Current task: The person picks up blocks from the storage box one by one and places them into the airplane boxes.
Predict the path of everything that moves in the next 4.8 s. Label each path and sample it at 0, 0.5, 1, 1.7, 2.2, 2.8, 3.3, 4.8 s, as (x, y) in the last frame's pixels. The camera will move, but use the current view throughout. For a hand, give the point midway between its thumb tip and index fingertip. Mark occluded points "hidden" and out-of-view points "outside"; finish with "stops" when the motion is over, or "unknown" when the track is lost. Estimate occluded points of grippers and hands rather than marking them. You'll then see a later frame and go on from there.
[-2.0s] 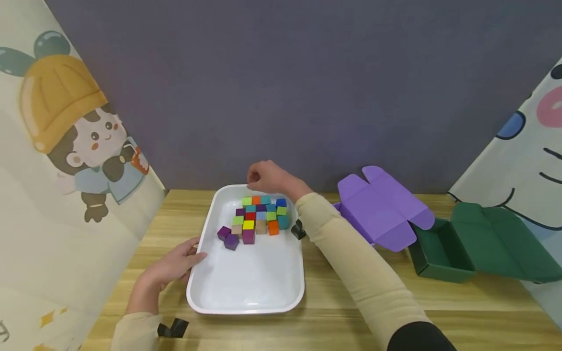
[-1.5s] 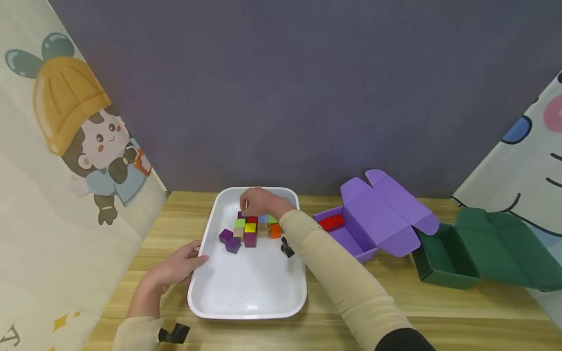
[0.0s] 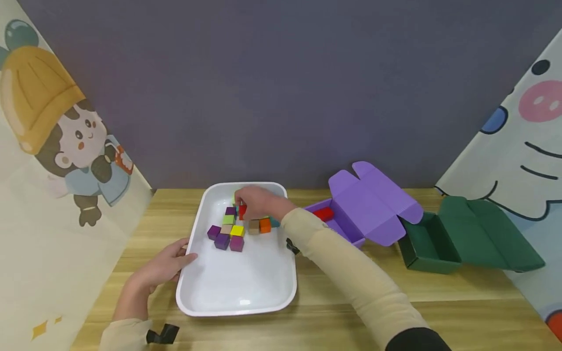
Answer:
red cube: (242, 212) (274, 202) (302, 202) (320, 212) (319, 218) (320, 221) (319, 225) (320, 227)
right hand: (241, 215) (271, 205) (301, 203) (325, 213) (324, 220) (322, 224) (320, 228) (328, 231)

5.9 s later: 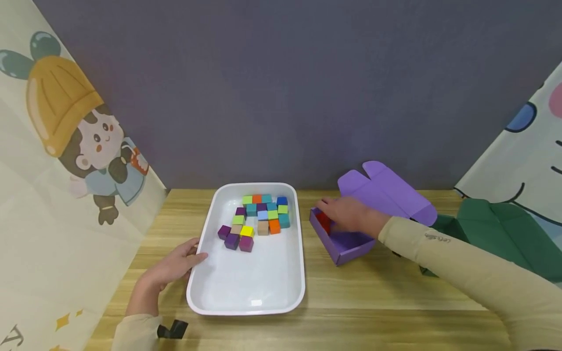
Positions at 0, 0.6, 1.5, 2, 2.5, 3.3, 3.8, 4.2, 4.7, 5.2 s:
tan wooden cube: (263, 228) (263, 228) (263, 228) (263, 228) (274, 222) (293, 212) (329, 209) (338, 210) (342, 216) (338, 220)
right hand: (327, 220) (323, 213) (259, 232) (260, 235) (260, 239) (295, 217) (328, 213) (340, 212) (346, 219) (341, 221)

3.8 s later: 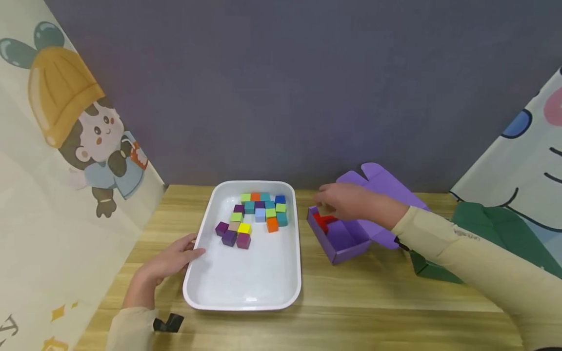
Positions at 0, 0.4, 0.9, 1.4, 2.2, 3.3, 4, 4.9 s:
tan wooden cube: (328, 208) (336, 209) (340, 215) (335, 219) (330, 222) stops
right hand: (326, 213) (337, 211) (344, 218) (338, 220) (334, 225) (340, 223) (328, 210) (247, 235)

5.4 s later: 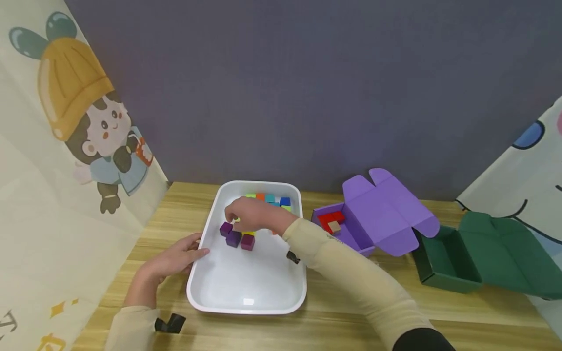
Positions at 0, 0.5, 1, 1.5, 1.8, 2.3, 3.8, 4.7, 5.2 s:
tan wooden cube: (238, 227) (238, 228) (238, 229) (241, 230) (242, 230) (275, 218) (344, 216) (342, 223) (342, 224)
right hand: (231, 228) (233, 230) (237, 232) (246, 244) (247, 242) (278, 222) (348, 218) (346, 223) (346, 225)

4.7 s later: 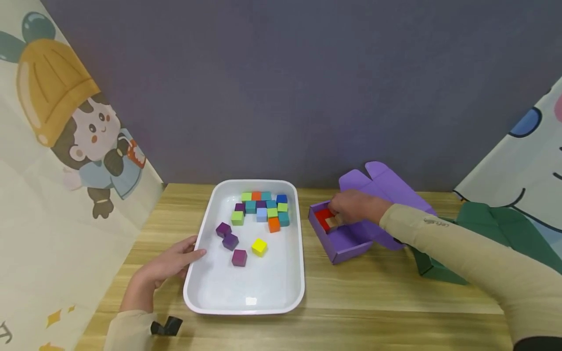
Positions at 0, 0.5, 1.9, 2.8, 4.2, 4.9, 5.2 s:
dark purple cube: (230, 242) (230, 242) (230, 242) (230, 242) (235, 234) (315, 223) (333, 220)
right hand: (344, 220) (343, 221) (320, 215) (236, 236) (235, 241) (315, 230) (339, 225)

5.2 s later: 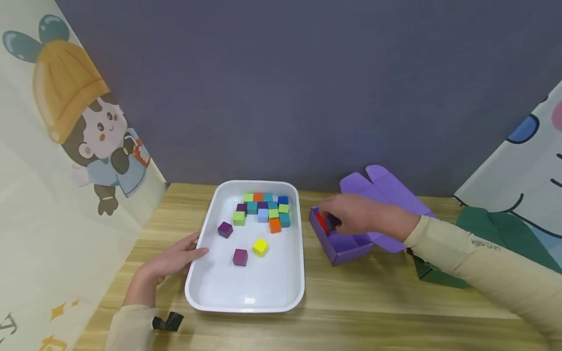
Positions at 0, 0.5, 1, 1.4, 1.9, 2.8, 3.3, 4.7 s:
dark purple cube: (333, 220) (336, 228) (331, 232) (329, 233) (331, 237) (331, 238) (331, 238) hidden
right hand: (339, 225) (341, 232) (335, 237) (331, 237) (342, 241) (338, 231) (334, 223) (255, 256)

